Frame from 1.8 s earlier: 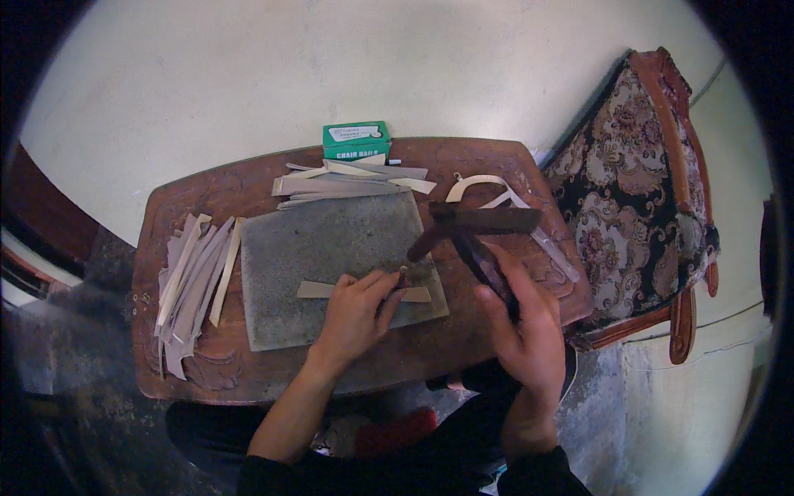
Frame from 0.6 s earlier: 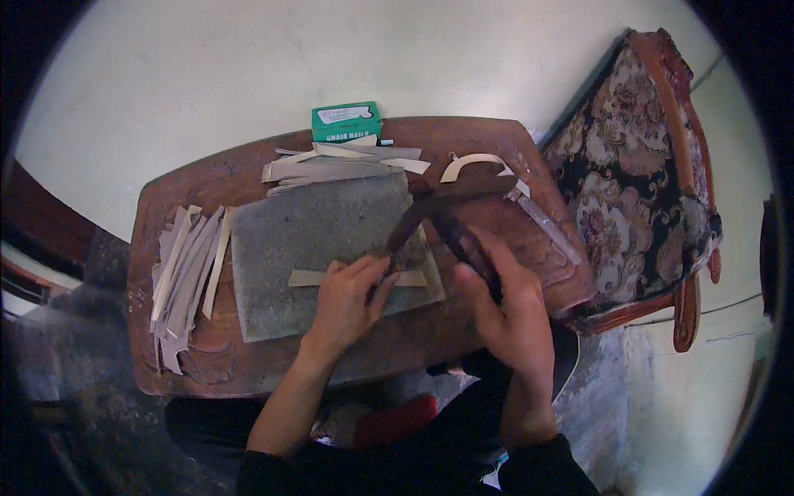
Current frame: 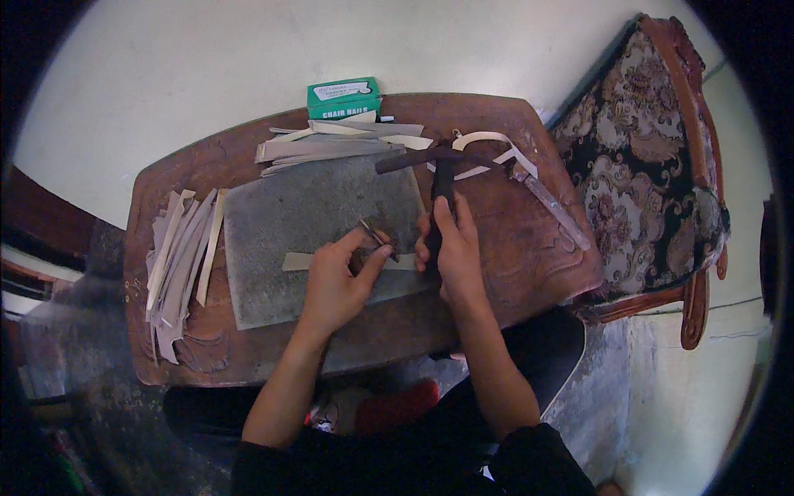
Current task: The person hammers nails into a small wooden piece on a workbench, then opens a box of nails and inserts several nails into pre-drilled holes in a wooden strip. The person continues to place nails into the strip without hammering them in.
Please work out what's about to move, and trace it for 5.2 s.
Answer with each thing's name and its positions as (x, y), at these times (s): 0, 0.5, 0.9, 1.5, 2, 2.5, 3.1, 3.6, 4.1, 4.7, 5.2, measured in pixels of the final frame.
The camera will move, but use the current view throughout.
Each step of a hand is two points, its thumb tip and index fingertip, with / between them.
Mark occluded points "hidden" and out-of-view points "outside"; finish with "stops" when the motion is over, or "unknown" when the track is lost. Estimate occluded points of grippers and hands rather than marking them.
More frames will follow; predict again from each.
dark hammer: (443, 186) (440, 184) (440, 185) (475, 168) (476, 212) (487, 214) (470, 219) (447, 188) stops
thin metal hole punch: (377, 239) (381, 241) (383, 242) (409, 243) (409, 242) (407, 242) (404, 248) (383, 238) (386, 240) (388, 240) (416, 242)
left hand: (386, 252)/(382, 246) (391, 255)/(387, 247) (395, 259)/(389, 249) (404, 264)/(402, 250) (405, 263)/(403, 248) (404, 266)/(402, 250) (404, 265)/(401, 252) (393, 252)/(388, 244) (396, 253)/(390, 244) (398, 255)/(392, 249) (411, 265)/(410, 250)
right hand: (438, 198)/(432, 194) (437, 198)/(430, 194) (436, 198)/(430, 194) (473, 200)/(471, 182) (496, 265)/(506, 211) (496, 271)/(506, 219) (487, 265)/(496, 217) (446, 202)/(437, 202) stops

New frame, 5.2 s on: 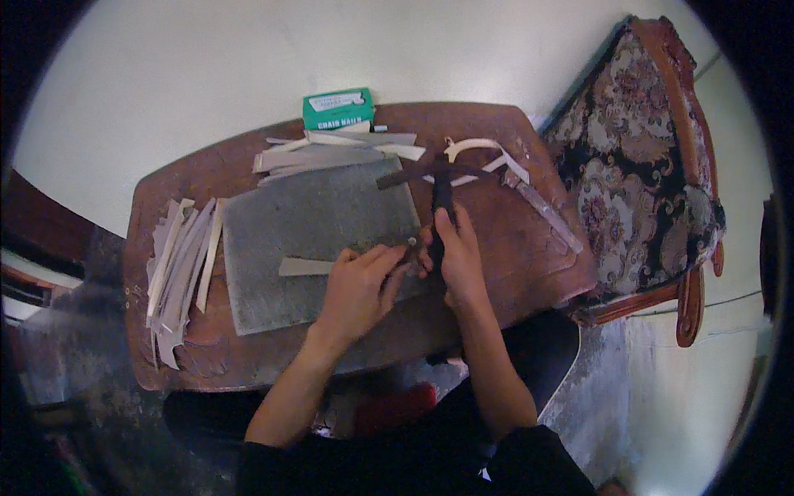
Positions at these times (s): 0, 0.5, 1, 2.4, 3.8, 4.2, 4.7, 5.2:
dark hammer: (442, 196) (480, 206) (474, 234) (440, 201) (442, 199) (488, 190) (501, 216) (491, 222)
thin metal hole punch: (409, 248) (409, 250) (408, 252) (383, 243) (425, 251) (421, 251) (417, 248) (414, 246)
left hand: (406, 271)/(404, 256) (404, 272)/(403, 257) (405, 272)/(403, 257) (395, 257)/(391, 250) (417, 272)/(415, 254) stops
right hand: (441, 208)/(434, 207) (487, 253)/(500, 207) (488, 277)/(495, 228) (440, 216)/(431, 211) (440, 213)/(433, 209) (489, 227)/(493, 204) (509, 264)/(521, 223) (504, 270)/(515, 225)

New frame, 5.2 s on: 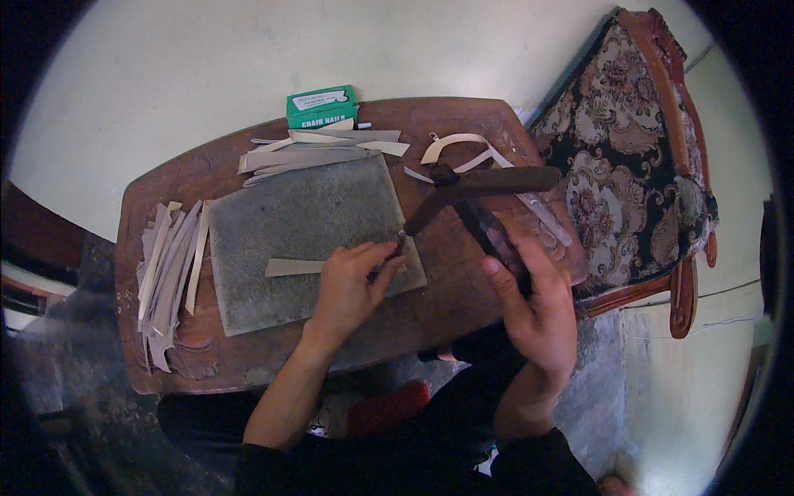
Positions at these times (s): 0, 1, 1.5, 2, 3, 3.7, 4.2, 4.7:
dark hammer: (474, 217) (456, 220) (468, 194) (373, 197) (357, 207) stops
thin metal hole punch: (399, 243) (399, 250) (387, 238) (264, 218) (243, 193) stops
green box of chair nails: (321, 108) (321, 108) (321, 108) (321, 108) (321, 108) (322, 105) (282, 203) (251, 239)
left hand: (400, 265)/(393, 252) (402, 266)/(398, 253) (392, 259)/(389, 249) (267, 239)/(265, 224) (286, 140)/(278, 136) (298, 119)/(286, 115) (254, 230)/(236, 207) (238, 273)/(216, 251)
right hand: (488, 265)/(498, 219) (476, 263)/(483, 219) (468, 243)/(481, 219) (404, 231)/(409, 198) (358, 119)/(366, 107) (345, 110)/(360, 88) (319, 215)/(335, 160) (286, 253)/(293, 194)

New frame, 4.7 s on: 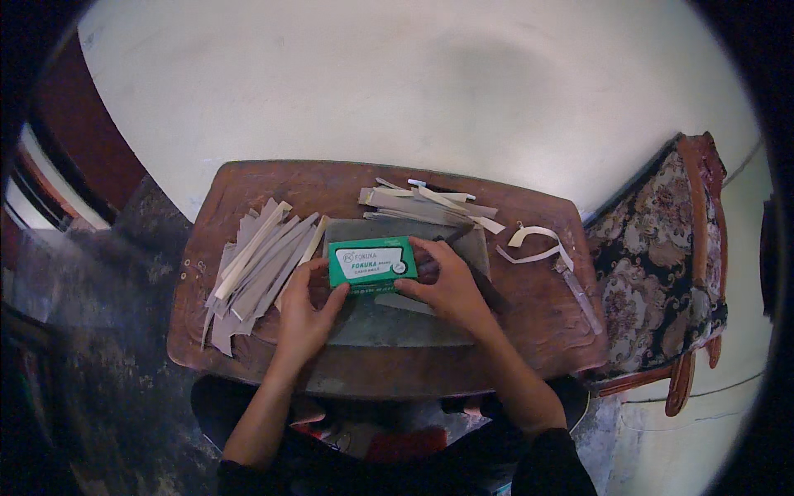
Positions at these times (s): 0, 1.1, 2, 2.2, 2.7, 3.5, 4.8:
green box of chair nails: (371, 265) (379, 270) (374, 260) (375, 261) (373, 262) (374, 258) (382, 252)
left hand: (344, 289)/(327, 263) (351, 295)/(337, 270) (344, 285)/(332, 256) (343, 286)/(332, 255) (341, 284)/(331, 257) (339, 284)/(332, 259) (368, 262)/(339, 255)
right hand: (397, 287)/(412, 240) (411, 285)/(400, 242) (403, 277)/(391, 240) (401, 277)/(391, 240) (397, 280)/(390, 245) (404, 223)/(400, 216) (393, 253)/(404, 210)

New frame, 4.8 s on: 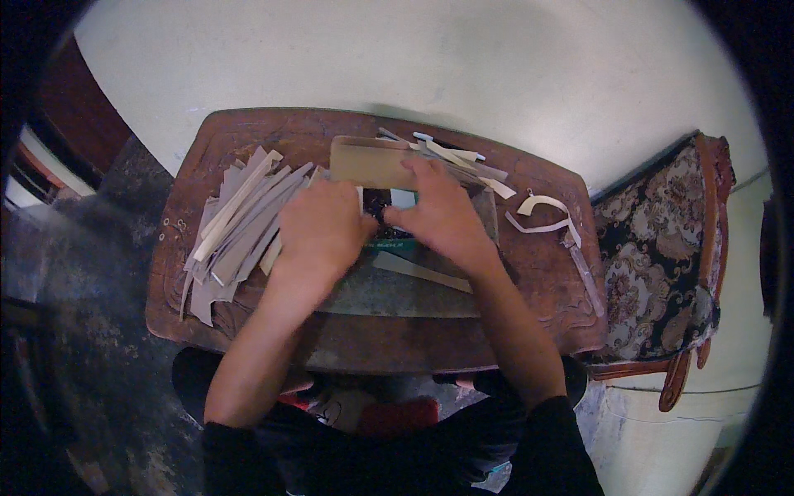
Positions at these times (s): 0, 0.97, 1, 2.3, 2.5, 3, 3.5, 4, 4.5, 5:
beige strip with flared ends: (432, 274) (432, 274) (432, 274) (432, 274) (432, 274) (432, 274) (432, 274) (432, 274) (422, 264) (416, 256)
green box of chair nails: (382, 208) (376, 213) (376, 214) (356, 202) (357, 205) (353, 200) (365, 196) stops
left hand: (367, 219)/(334, 211) (335, 214)/(340, 181) (334, 214)/(338, 181) (334, 249)/(336, 230) (337, 252)/(339, 234) (343, 251)/(339, 234) (384, 271)/(365, 252) (382, 271)/(370, 253) (381, 273)/(371, 261) (370, 255)/(365, 247)
right hand: (395, 210)/(410, 163) (422, 207)/(412, 174) (423, 209)/(413, 177) (380, 218)/(374, 211) (373, 213)/(368, 208) (374, 199)/(369, 192) (393, 202)/(388, 194) (391, 208)/(383, 198) (395, 210)/(386, 200) (388, 204)/(380, 194)

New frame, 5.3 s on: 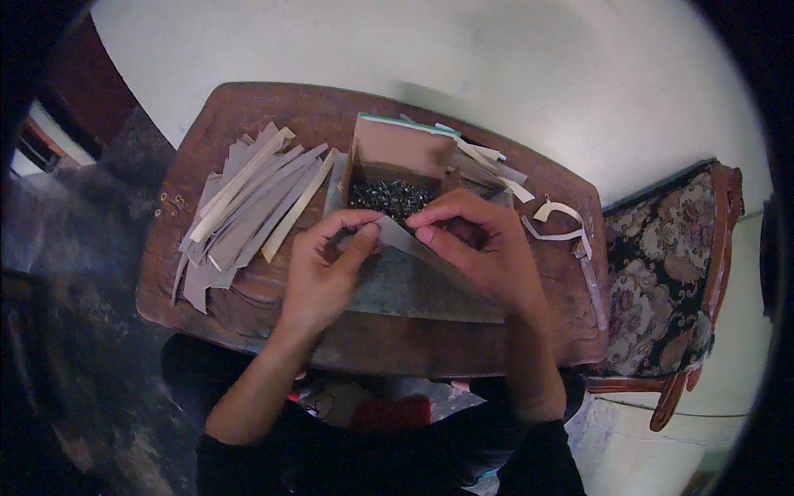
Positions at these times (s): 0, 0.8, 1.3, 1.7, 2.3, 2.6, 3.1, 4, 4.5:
beige strip with flared ends: (416, 248) (401, 233) (400, 234) (404, 231) (403, 240) (400, 241) (394, 244) (392, 244) (402, 238)
small metal nail: (408, 226) (398, 242) (397, 243) (396, 242) (391, 240) stops
left hand: (375, 229)/(380, 219) (384, 239)/(388, 228) (384, 241)/(387, 231) (383, 243)/(383, 233) stops
right hand: (421, 233)/(414, 217) (405, 250)/(402, 236) (403, 251)/(402, 239) (400, 252)/(404, 233) (394, 255)/(398, 234) (393, 254)/(397, 236) (391, 251)/(395, 237) (387, 250)/(394, 240) (393, 252)/(397, 234)

